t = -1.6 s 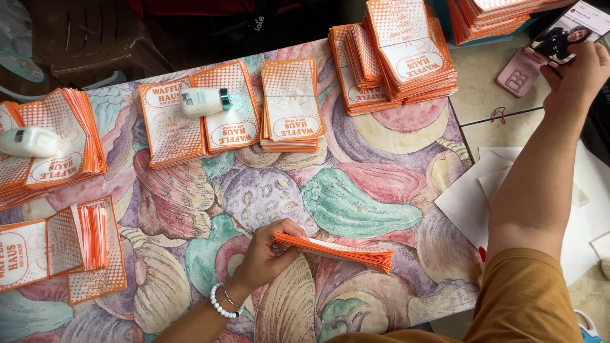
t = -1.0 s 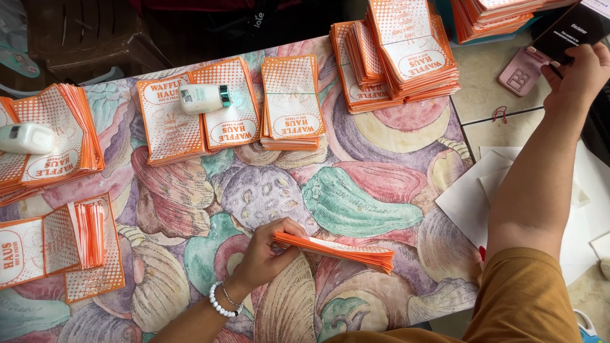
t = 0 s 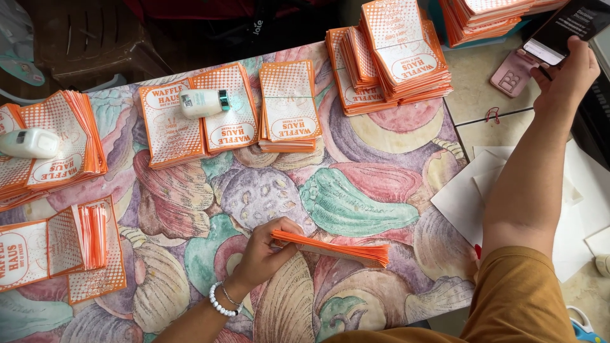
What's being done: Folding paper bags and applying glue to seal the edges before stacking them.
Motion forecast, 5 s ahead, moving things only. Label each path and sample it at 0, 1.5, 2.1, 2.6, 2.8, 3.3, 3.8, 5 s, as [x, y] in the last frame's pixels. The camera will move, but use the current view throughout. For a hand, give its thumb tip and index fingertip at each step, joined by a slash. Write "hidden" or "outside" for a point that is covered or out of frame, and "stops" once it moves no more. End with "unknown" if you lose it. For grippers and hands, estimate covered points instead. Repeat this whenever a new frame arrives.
stack of orange Waffle Haus paper bags: [330, 248] [322, 244] [307, 226] [309, 233] [310, 232] [312, 235] [312, 334] [251, 316]
red rubber band: [492, 115] [426, 168] [406, 209] [392, 226] [390, 225] [383, 222] [377, 219] [377, 219]
left hand: [303, 243]/[302, 240] [293, 240]/[293, 242] [281, 232]/[279, 229] [280, 230]/[277, 226] [280, 230]/[279, 226] [281, 236]/[277, 229] [288, 337]/[290, 315] [231, 319]/[235, 301]
right hand: [567, 47]/[567, 53] [427, 160]/[430, 136] [412, 233]/[413, 213] [399, 222]/[397, 203] [387, 218]/[385, 198] [341, 249]/[342, 221] outside/[335, 293] [272, 333]/[270, 306]

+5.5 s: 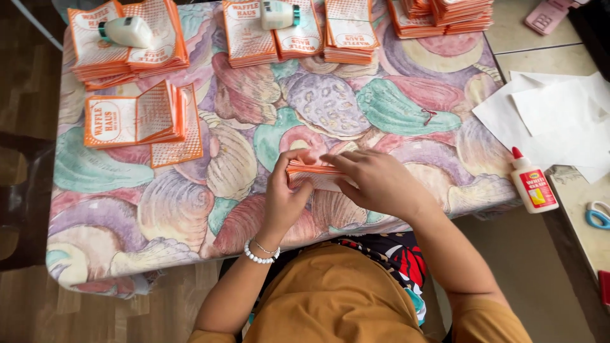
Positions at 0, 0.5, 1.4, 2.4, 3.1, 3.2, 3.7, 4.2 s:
stack of orange Waffle Haus paper bags: [317, 173] [337, 139] [326, 170] [308, 174] [255, 181] [238, 173] [238, 187] [195, 197]
single Waffle Haus paper bag: hidden hidden [339, 168] [436, 150] stops
single Waffle Haus paper bag: hidden hidden hidden [338, 163] [363, 153] stops
single Waffle Haus paper bag: hidden hidden hidden hidden [298, 156] [300, 155] [311, 158] [311, 158]
single Waffle Haus paper bag: hidden hidden hidden hidden hidden [247, 171] [254, 181] [259, 174]
left hand: [308, 187]/[306, 150] [303, 144]/[299, 125] [324, 179]/[325, 179] [314, 183]/[313, 187] [264, 186]/[258, 188] [246, 181]/[242, 185] [236, 202]/[230, 198] [197, 212]/[191, 211]
right hand: [339, 181]/[329, 162] [364, 139]/[367, 108] [356, 169]/[363, 170] [364, 175]/[375, 154] [320, 177]/[329, 150] [323, 173]/[331, 146] [273, 199]/[282, 161] [245, 203]/[262, 154]

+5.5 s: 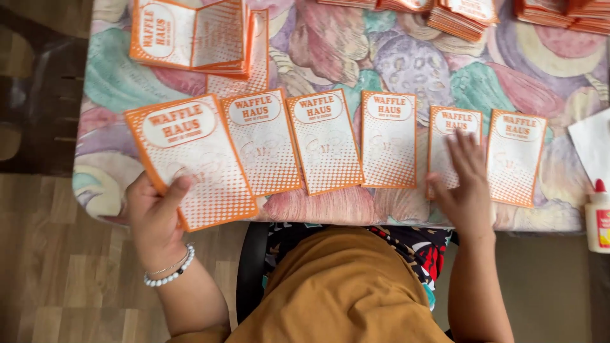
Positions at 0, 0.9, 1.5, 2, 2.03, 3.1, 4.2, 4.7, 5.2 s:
stack of orange Waffle Haus paper bags: [193, 162] [407, 39] [398, 36] [407, 31] [406, 32] [415, 32] stops
banded bundle of Waffle Haus paper bags: [463, 13] [463, 13] [463, 13] [463, 13] [463, 13] outside outside [504, 6] [522, 19]
left hand: [188, 175]/[183, 169] [377, 53]/outside outside [362, 76]/outside [361, 76]/outside [436, 28]/[453, 7] outside [519, 17]/outside [567, 6]/outside
right hand: [423, 175]/[444, 138] [422, 66]/[425, 35] [416, 61]/[420, 39] [463, 14]/outside outside outside [535, 0]/outside [507, 35]/outside [539, 20]/outside

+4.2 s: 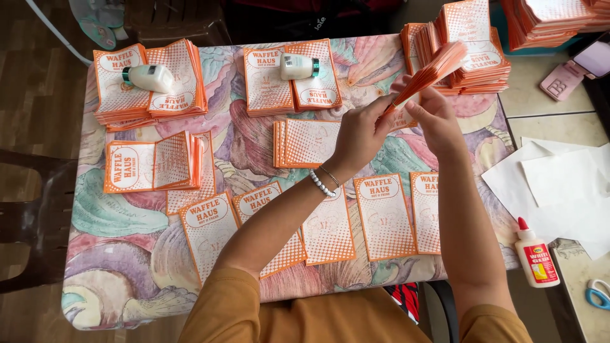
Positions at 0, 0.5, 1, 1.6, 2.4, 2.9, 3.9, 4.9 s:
stack of orange Waffle Haus paper bags: [311, 144] [311, 144] [311, 144] [311, 144] [311, 144] [324, 137] stops
banded bundle of Waffle Haus paper bags: [426, 76] [408, 87] [418, 100] [384, 135] [376, 85] stops
single Waffle Haus paper bag: [384, 216] [384, 216] [384, 216] [384, 216] [384, 216] [384, 216] [381, 204] [384, 210]
left hand: [395, 109]/[400, 95] [402, 109]/[396, 84] [414, 113]/[404, 84] [362, 121]/[378, 106] [279, 148]/[252, 126] [302, 168]/[291, 111] [404, 267]/[415, 245] [447, 286]/[442, 242]
right hand: [402, 102]/[404, 88] [405, 116]/[417, 85] [418, 109]/[432, 93] [421, 150]/[424, 129] [364, 96]/[391, 74] [340, 162]/[364, 118] [447, 233]/[469, 224] [470, 130]/[466, 130]

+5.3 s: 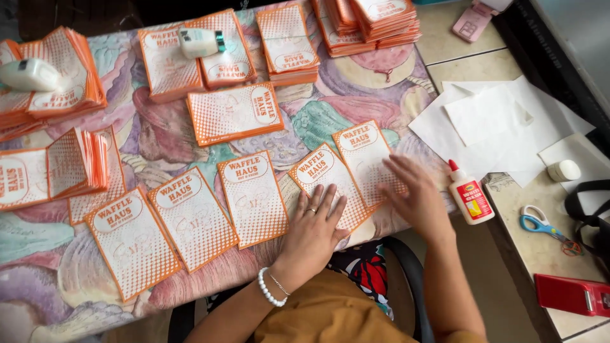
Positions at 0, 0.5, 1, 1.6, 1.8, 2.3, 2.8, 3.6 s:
single Waffle Haus paper bag: [368, 162] [377, 162] [381, 164] stops
single Waffle Haus paper bag: [329, 187] [323, 183] [322, 186] [325, 179] [325, 179] [328, 181] [377, 171] [335, 178]
left hand: [352, 228]/[344, 197] [320, 213]/[327, 193] [331, 231]/[347, 207] [327, 217]/[331, 217] [330, 217]/[329, 218] [335, 221]/[334, 219] [265, 245]/[262, 231] [244, 255]/[241, 250]
right hand: [381, 182]/[385, 156] [383, 199]/[395, 175] [401, 188]/[421, 183] [413, 187]/[426, 176] [412, 187]/[425, 177] [353, 219]/[364, 206] [379, 207]/[384, 215] [348, 210]/[346, 213]

